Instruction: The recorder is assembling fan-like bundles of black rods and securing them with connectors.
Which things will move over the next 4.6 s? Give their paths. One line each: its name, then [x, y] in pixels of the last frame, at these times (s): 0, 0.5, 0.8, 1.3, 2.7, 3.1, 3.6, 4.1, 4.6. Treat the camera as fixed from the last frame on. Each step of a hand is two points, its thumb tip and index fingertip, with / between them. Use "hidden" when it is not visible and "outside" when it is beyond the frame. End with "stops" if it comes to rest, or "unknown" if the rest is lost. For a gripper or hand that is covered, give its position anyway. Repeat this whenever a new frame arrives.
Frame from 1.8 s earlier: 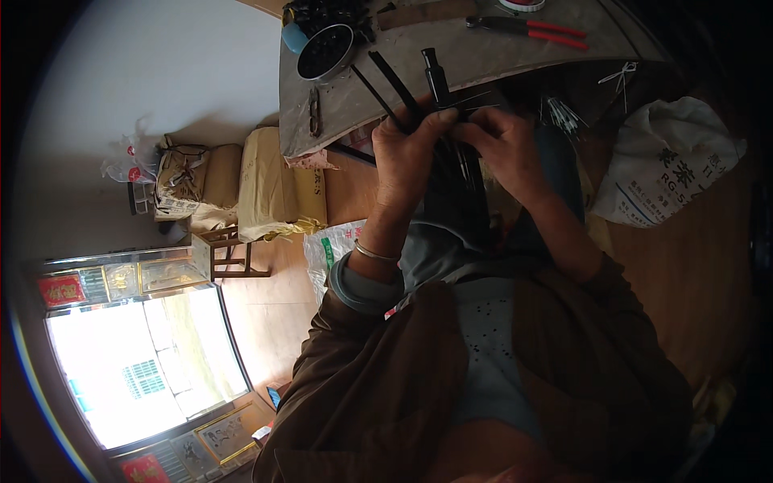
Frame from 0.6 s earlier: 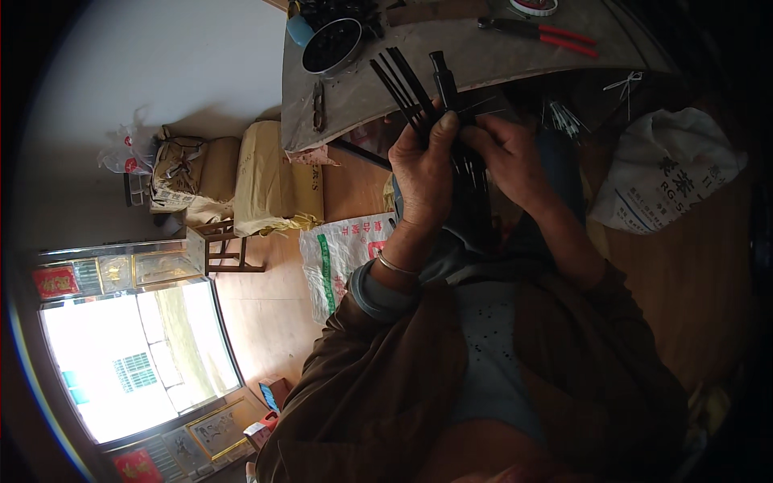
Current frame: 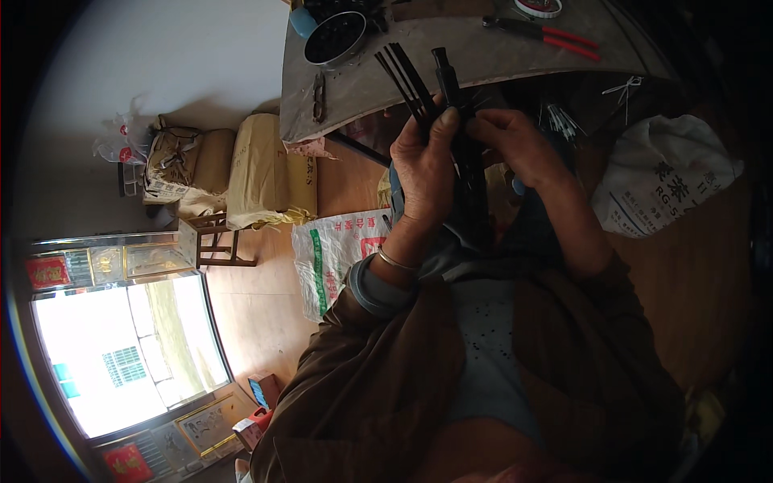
bundle of black rods: [449, 145] [450, 145] [449, 146] [450, 147] [452, 147] [472, 145] [441, 148] stops
black tubular connector: [447, 77] [443, 77] [441, 79] [448, 80] [447, 76] [494, 91] [428, 77] stops
left hand: [449, 113]/[444, 96] [448, 114]/[446, 102] [449, 113]/[449, 105] [448, 116]/[445, 100] [455, 109]/[448, 105] [498, 134]/[493, 119] [435, 108]/[438, 100] [438, 114]/[442, 108] [433, 117]/[434, 109]
right hand: [465, 122]/[461, 135] [462, 124]/[457, 134] [462, 129]/[459, 136] [463, 127]/[462, 139] [462, 130]/[461, 138] [480, 109]/[471, 124] [457, 135]/[456, 139] [453, 136]/[455, 141] [450, 137]/[447, 142]

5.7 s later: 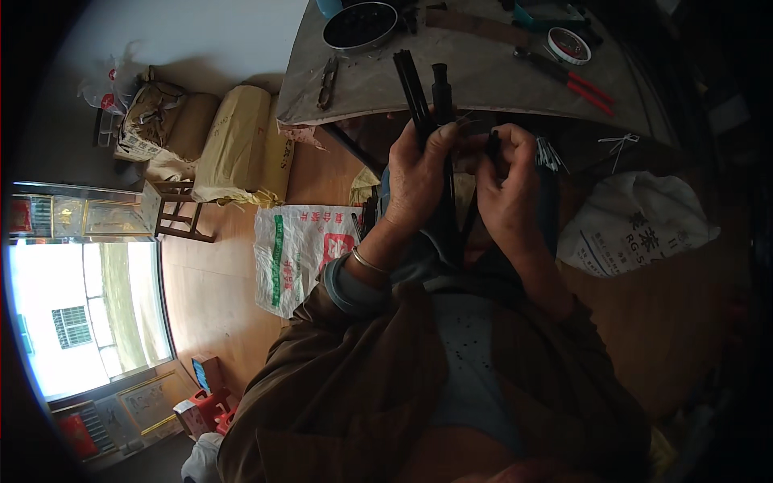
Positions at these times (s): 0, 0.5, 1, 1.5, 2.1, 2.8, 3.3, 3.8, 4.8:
bundle of black rods: [442, 163] [439, 160] [449, 154] [459, 156] [460, 158] [465, 160] [460, 164] stops
black tubular connector: [442, 93] [450, 95] [467, 94] [475, 97] [476, 97] [488, 99] [468, 95] stops
left hand: [450, 127]/[452, 115] [455, 128]/[462, 117] [467, 129]/[473, 113] [476, 132]/[480, 113] [478, 133]/[482, 116] [487, 135]/[493, 118] [471, 130]/[479, 117] stops
right hand: [478, 154]/[490, 128] [498, 155]/[507, 144] [502, 160]/[509, 145] [505, 163]/[513, 148] [501, 164]/[510, 149] [499, 171]/[508, 158] [502, 178]/[507, 163] [496, 153]/[499, 148] [499, 150]/[492, 145]

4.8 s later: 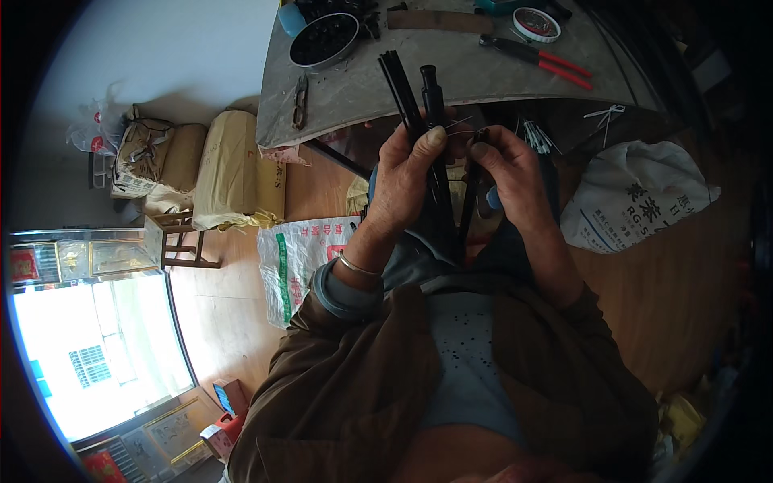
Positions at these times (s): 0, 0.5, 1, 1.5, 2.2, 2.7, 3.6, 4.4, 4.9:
bundle of black rods: [435, 167] [436, 171] [444, 188] [433, 163] [440, 153] [440, 151] [438, 146] [426, 139] [426, 138]
black tubular connector: [432, 95] [435, 95] [433, 87] [431, 80] [430, 77] [437, 76] [421, 71] stops
left hand: [437, 130]/[449, 113] [442, 128]/[455, 121] [445, 116]/[449, 110] [438, 110]/[444, 104] [447, 109]/[439, 101] [446, 107]/[450, 110] [425, 97]/[437, 100] [415, 99]/[430, 102] [415, 103]/[427, 105]
right hand: [475, 146]/[468, 141] [473, 147]/[464, 144] [472, 130]/[465, 124] [460, 125]/[454, 117] [447, 128]/[450, 128] [450, 125]/[448, 116] [459, 75]/[461, 69] [414, 53]/[412, 60] [409, 55]/[406, 58]

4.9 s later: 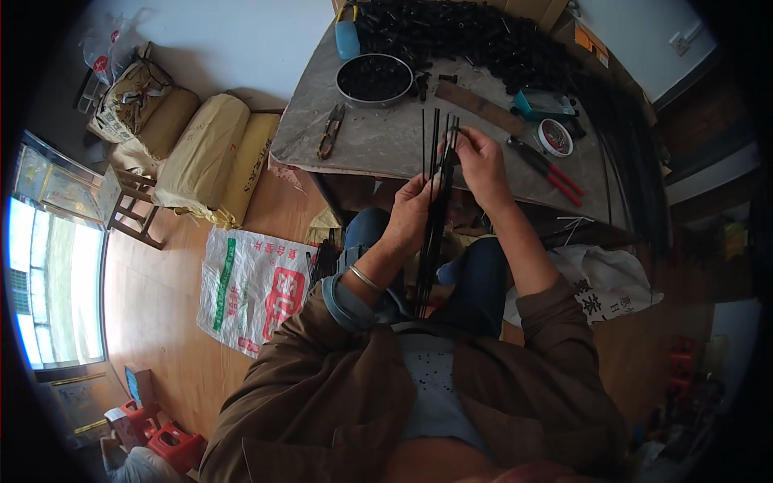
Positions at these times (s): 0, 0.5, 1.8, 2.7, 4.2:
bundle of black rods: [436, 211] [434, 218] [432, 217] [436, 217] [563, 226]
black tubular connector: [451, 155] [457, 139] [483, 136] [487, 114] hidden
left hand: [438, 177]/[446, 183] [440, 178]/[448, 181] [435, 177]/[444, 183] [436, 177]/[446, 188] [505, 245]/[504, 235]
right hand: [451, 134]/[445, 134] [452, 138]/[451, 140] [495, 122]/[485, 123] [480, 101]/[485, 106] unknown

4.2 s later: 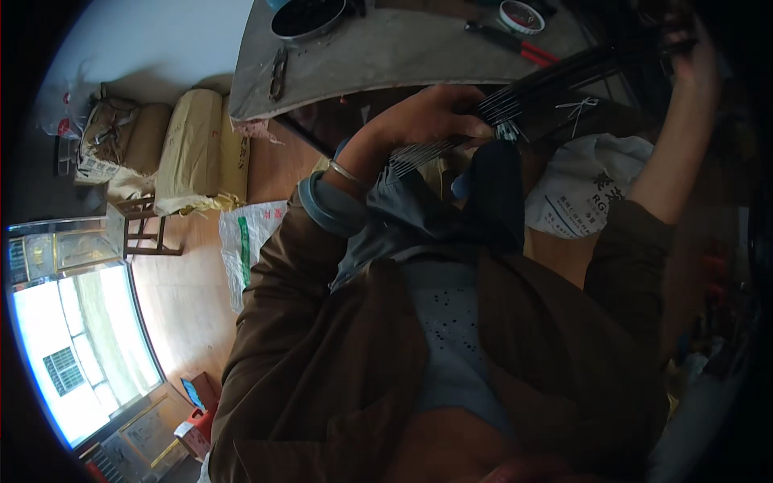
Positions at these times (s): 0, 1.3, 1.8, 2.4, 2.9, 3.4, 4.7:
bundle of black rods: [537, 92] [433, 62] [473, 5] outside [431, 24] [417, 6] [435, 46]
left hand: [476, 126]/[476, 119] outside outside/[465, 23] outside outside [429, 53]/[443, 49] [434, 104]/[440, 37]

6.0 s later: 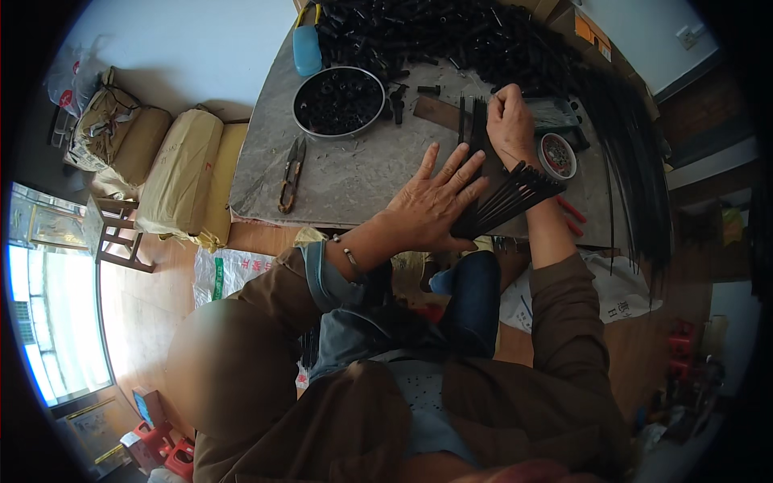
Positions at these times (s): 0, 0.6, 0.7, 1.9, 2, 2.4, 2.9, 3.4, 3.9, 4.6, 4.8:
right hand: [494, 97]/[502, 99] [507, 102]/[513, 105] [510, 102]/[514, 106] [484, 96]/[490, 100] [487, 95]/[494, 101] [495, 95]/[501, 101] [493, 98]/[500, 105] [494, 100]/[499, 106] [494, 99]/[502, 107] [494, 91]/[497, 95] [490, 98]/[494, 101]

